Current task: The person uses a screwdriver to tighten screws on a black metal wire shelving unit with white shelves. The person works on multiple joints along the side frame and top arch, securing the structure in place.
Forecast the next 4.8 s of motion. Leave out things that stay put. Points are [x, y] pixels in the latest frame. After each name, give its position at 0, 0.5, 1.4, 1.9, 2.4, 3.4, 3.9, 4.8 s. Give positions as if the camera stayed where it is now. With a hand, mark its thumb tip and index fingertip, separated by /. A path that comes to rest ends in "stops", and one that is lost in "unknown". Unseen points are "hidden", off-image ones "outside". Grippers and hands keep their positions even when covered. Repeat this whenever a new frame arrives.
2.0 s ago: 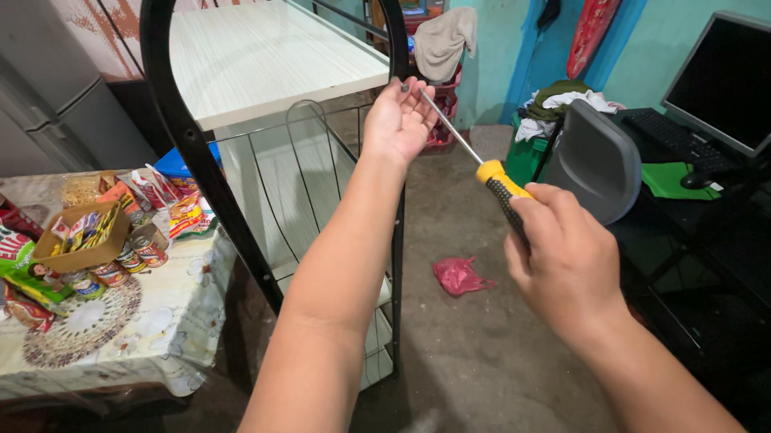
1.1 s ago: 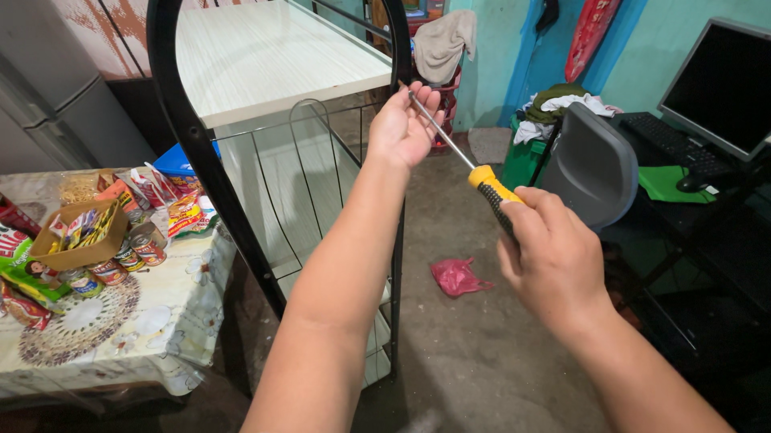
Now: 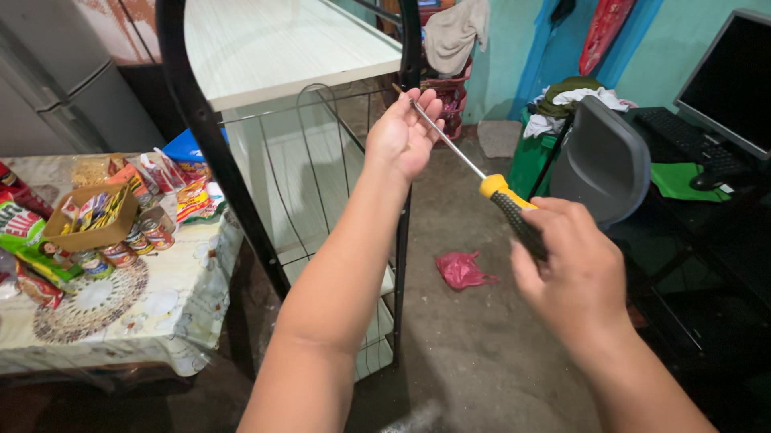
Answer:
yellow and black screwdriver: [492, 185] [459, 205] [275, 299] [212, 316] [212, 305] [198, 281] [194, 281] [202, 273]
small dark metal screw: [400, 91] [339, 104] [181, 231] [164, 262] [175, 275] [187, 282] [203, 283] hidden
left hand: [402, 98]/[417, 93] [345, 110]/[360, 102] [184, 237]/[197, 229] [169, 266]/[183, 258] [183, 277]/[191, 272] [192, 283]/[195, 284] [209, 285]/[215, 282] [198, 262]/[207, 256]
right hand: [515, 241]/[529, 214] [488, 255]/[505, 228] [298, 340]/[302, 299] [222, 350]/[235, 319] [223, 333]/[234, 307] [203, 299]/[216, 286] [196, 298]/[210, 286] [200, 297]/[217, 282]

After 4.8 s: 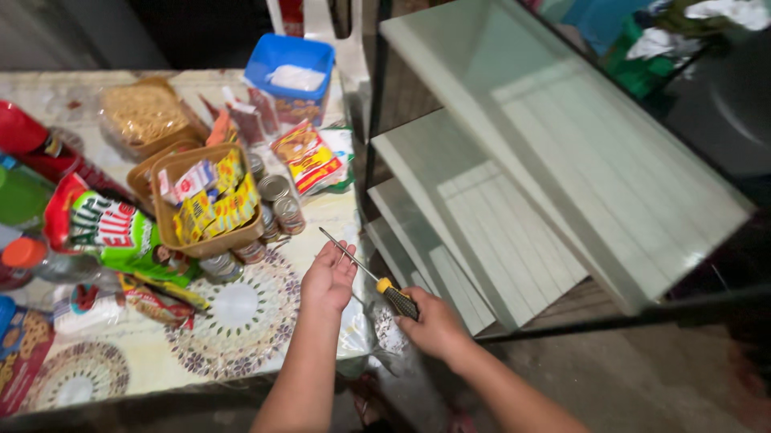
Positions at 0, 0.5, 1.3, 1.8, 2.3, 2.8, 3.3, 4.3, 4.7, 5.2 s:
yellow and black screwdriver: [383, 285] [476, 324] [648, 405] [638, 399] [624, 396] [649, 393] [669, 389] [685, 368] [666, 381] [659, 385]
left hand: [334, 253]/[333, 241] [412, 256]/[411, 251] [584, 309]/[578, 298] [593, 316]/[590, 302] [606, 319]/[602, 306] [613, 310]/[607, 292] [587, 304]/[579, 296] [560, 289]/[543, 273] [561, 284]/[544, 264] [560, 281]/[541, 263]
right hand: [399, 321]/[405, 296] [492, 373]/[496, 339] outside/[660, 422] outside/[650, 422] outside/[636, 421] outside/[662, 418] [679, 431]/[682, 409] [685, 403]/[688, 387] [680, 422]/[675, 398] [675, 425]/[668, 402]

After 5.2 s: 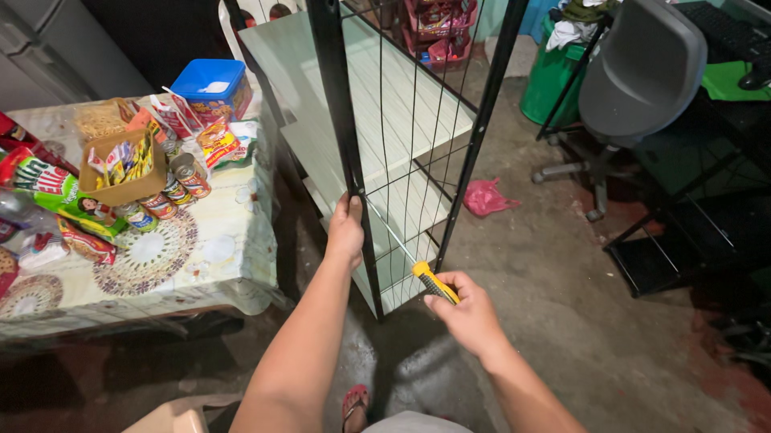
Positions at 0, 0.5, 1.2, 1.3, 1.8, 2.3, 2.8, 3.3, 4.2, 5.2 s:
yellow and black screwdriver: [420, 268] [423, 266] [420, 266] [420, 266] [421, 266] [420, 266] [421, 264] [420, 265] [426, 253] [421, 260]
right hand: [428, 298]/[433, 284] [431, 296]/[435, 282] [427, 296]/[434, 281] [426, 296]/[434, 281] [427, 295]/[433, 280] [427, 295]/[432, 281] [428, 294]/[434, 279] [425, 294]/[431, 280] [440, 280]/[441, 266] [431, 295]/[434, 277]

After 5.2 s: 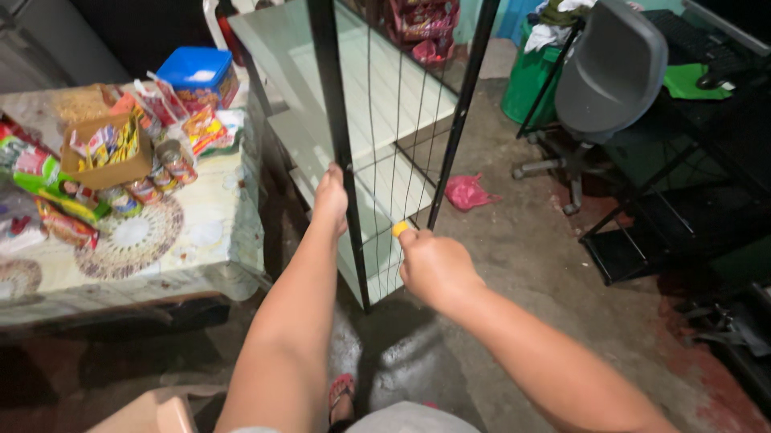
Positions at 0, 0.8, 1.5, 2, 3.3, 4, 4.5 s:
left hand: [332, 164]/[341, 167] [378, 179]/[387, 192] [316, 152]/[342, 164] [329, 149]/[346, 157] [345, 165]/[353, 174] [370, 178]/[379, 182] [326, 159]/[328, 162]
right hand: [409, 261]/[412, 245] [408, 256]/[417, 239] [434, 252]/[427, 246] [414, 270]/[413, 236] [418, 243]/[417, 237] [429, 250]/[412, 255] [431, 274]/[418, 239]

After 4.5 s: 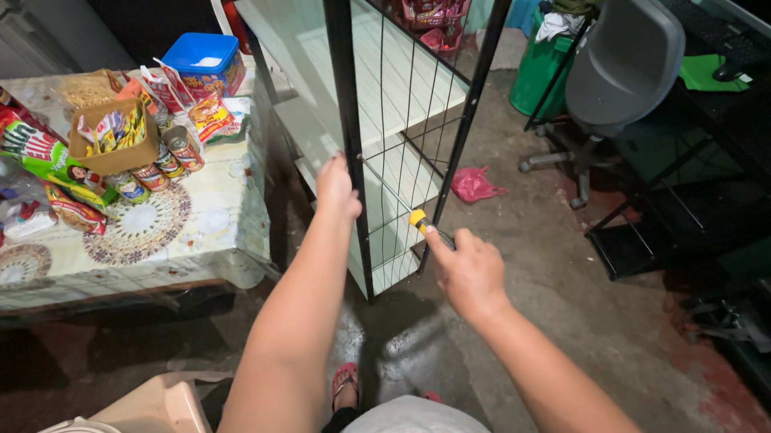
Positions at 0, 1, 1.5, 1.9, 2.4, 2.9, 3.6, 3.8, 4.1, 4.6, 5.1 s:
yellow and black screwdriver: [417, 218] [414, 220] [412, 222] [418, 220] [413, 228] [409, 231] [418, 225] stops
left hand: [338, 152]/[339, 155] [361, 155]/[366, 155] [360, 155]/[366, 154] [363, 164]/[365, 159] [364, 161]/[370, 160] stops
right hand: [443, 269]/[430, 234] [426, 258]/[431, 228] [430, 249]/[436, 239] [427, 261]/[440, 230] [433, 258]/[427, 245] [428, 259]/[424, 255] [428, 261]/[448, 243] [437, 250]/[439, 251] [437, 258]/[455, 233] [446, 253]/[446, 247] [446, 254]/[442, 249]

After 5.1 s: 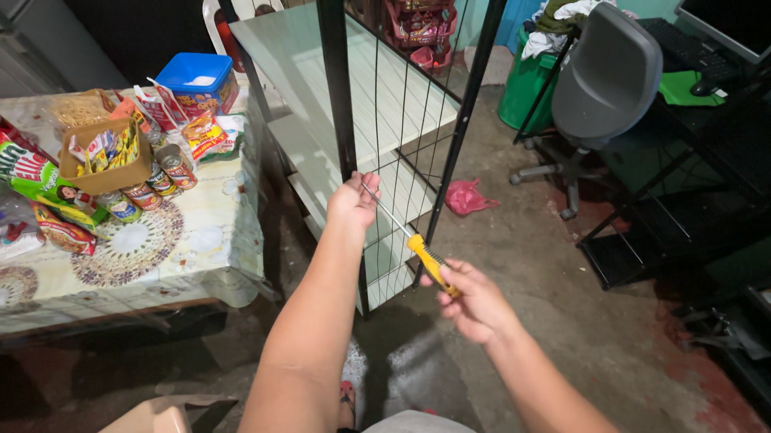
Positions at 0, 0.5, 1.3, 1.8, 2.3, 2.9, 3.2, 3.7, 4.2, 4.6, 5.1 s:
right hand: [445, 268]/[440, 263] [442, 281]/[456, 253] [427, 284]/[447, 261] [435, 274]/[422, 269] [419, 289]/[431, 264] [423, 293]/[439, 269] [448, 268]/[431, 261] [418, 290]/[425, 268] [428, 287]/[440, 256] [427, 295]/[428, 270] [452, 272]/[439, 258]

